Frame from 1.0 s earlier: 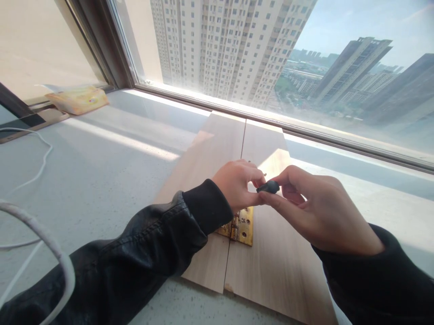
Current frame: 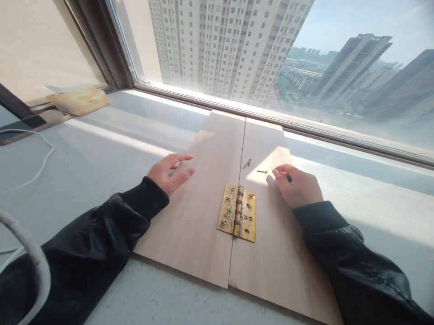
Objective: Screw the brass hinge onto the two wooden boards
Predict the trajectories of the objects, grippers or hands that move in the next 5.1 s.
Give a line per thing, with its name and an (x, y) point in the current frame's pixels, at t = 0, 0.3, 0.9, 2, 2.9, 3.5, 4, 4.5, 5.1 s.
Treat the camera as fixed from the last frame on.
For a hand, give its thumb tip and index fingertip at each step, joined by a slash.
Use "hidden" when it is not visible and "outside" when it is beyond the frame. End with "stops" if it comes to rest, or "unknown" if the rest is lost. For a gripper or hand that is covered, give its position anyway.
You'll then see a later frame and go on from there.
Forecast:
small black-handled screwdriver: (288, 178) (284, 181) (278, 182) (269, 181) (269, 175) (271, 178) (274, 180) (281, 190) (293, 198)
metal screw: (262, 172) (261, 175) (250, 176) (253, 176) (256, 171) stops
right hand: (275, 173)/(274, 174) (270, 176)/(267, 176) (262, 178)/(260, 179) (260, 176)/(256, 177) (262, 170)/(257, 166) (262, 172)/(258, 169) (264, 172)/(260, 168) (259, 187)/(257, 189) (275, 205)/(271, 196)

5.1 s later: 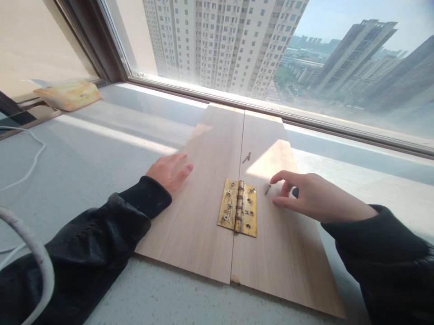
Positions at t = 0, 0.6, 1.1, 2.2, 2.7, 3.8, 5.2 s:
small black-handled screwdriver: (295, 191) (290, 200) (278, 197) (273, 198) (267, 197) (268, 198) (277, 165)
metal screw: (268, 189) (260, 204) (252, 198) stops
metal screw: (249, 156) (249, 156) (249, 156) (249, 156) (249, 156) (249, 156) (258, 167)
right hand: (276, 199)/(272, 190) (268, 201)/(270, 206) (259, 195)/(257, 199) (253, 196)/(252, 200) (248, 195)/(260, 202) (252, 198)/(259, 202) (262, 165)/(262, 166)

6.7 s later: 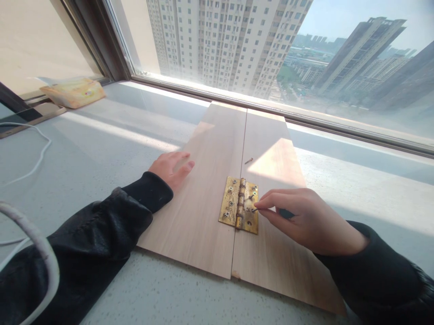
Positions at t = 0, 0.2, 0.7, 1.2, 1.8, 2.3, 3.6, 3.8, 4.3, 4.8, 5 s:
small black-handled screwdriver: (283, 212) (281, 211) (280, 212) (273, 213) (277, 171) (282, 175) (279, 234) (269, 229) (277, 233) (276, 233) (279, 232)
metal screw: (249, 161) (249, 161) (249, 161) (249, 161) (249, 161) (254, 173) (249, 223) stops
right hand: (262, 209)/(256, 212) (258, 208)/(266, 215) (260, 209)/(263, 215) (256, 210)/(265, 217) (258, 168)/(255, 163) (261, 178)/(262, 180) (256, 224)/(256, 229) (249, 223)/(264, 231) (257, 224)/(257, 231) (256, 222)/(261, 231) (256, 219)/(255, 227)

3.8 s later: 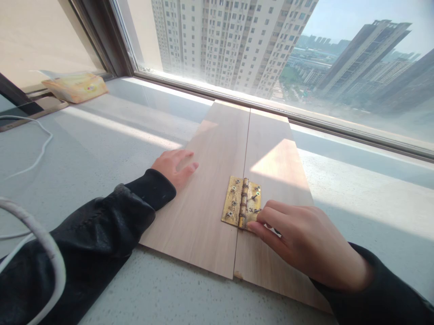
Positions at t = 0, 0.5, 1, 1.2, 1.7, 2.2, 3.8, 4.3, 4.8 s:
small black-handled screwdriver: (274, 230) (282, 235) (280, 235) (284, 233) (282, 228) (282, 229) (357, 191) (288, 176) (281, 176)
right hand: (253, 224)/(268, 232) (262, 225)/(261, 232) (261, 223)/(265, 232) (260, 220)/(259, 228) (259, 218)/(258, 226) (260, 221)/(261, 230) (371, 145)/(347, 159) (309, 163)/(309, 159) (295, 162)/(284, 163)

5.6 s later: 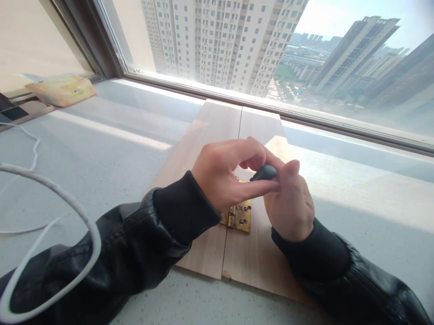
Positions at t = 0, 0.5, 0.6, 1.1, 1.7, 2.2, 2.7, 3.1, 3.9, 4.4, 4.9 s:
small black-handled screwdriver: (262, 175) (269, 176) (272, 182) (256, 172) (250, 169) (249, 171) (259, 183) (257, 173) (262, 179) (254, 178) (253, 183)
left hand: (281, 181)/(265, 178) (274, 182)/(277, 177) (275, 187)/(280, 181) (273, 185)/(261, 182) (251, 174)/(247, 173) (266, 160)/(230, 167) (275, 191)/(247, 178) (267, 180)/(242, 178) (267, 178)/(248, 178) (268, 176)/(243, 172) (274, 170)/(229, 178)
right hand: (292, 161)/(251, 141) (294, 168)/(263, 141) (295, 169)/(265, 147) (300, 156)/(268, 153) (273, 155)/(265, 163) (272, 156)/(264, 166) stops

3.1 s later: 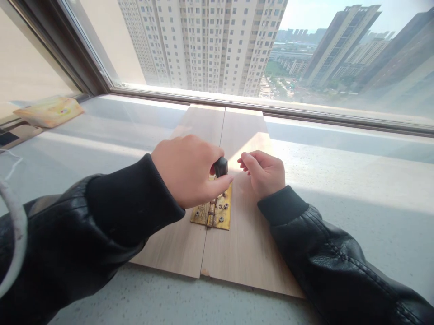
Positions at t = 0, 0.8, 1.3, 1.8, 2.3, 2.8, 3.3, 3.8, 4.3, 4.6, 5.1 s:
small black-handled screwdriver: (221, 170) (225, 175) (219, 175) (217, 179) (215, 172) (220, 179) (222, 171) (221, 174) (223, 179) (223, 175) (213, 175)
left hand: (231, 175)/(208, 176) (227, 173)/(213, 175) (231, 171)/(211, 170) (233, 164)/(196, 177) (233, 171)/(204, 170) (226, 186)/(217, 176) (238, 184)/(215, 179) (227, 187)/(212, 188) (228, 190)/(226, 188) (229, 187)/(222, 188) (195, 144)/(200, 159)
right hand: (244, 153)/(238, 164) (243, 154)/(239, 165) (243, 154)/(239, 165) (243, 155)/(238, 165) (242, 155)/(238, 166) (242, 155)/(238, 166) (216, 172)/(234, 181) (210, 178)/(234, 187) (214, 181)/(228, 189) (211, 170)/(250, 193) (208, 178)/(226, 185)

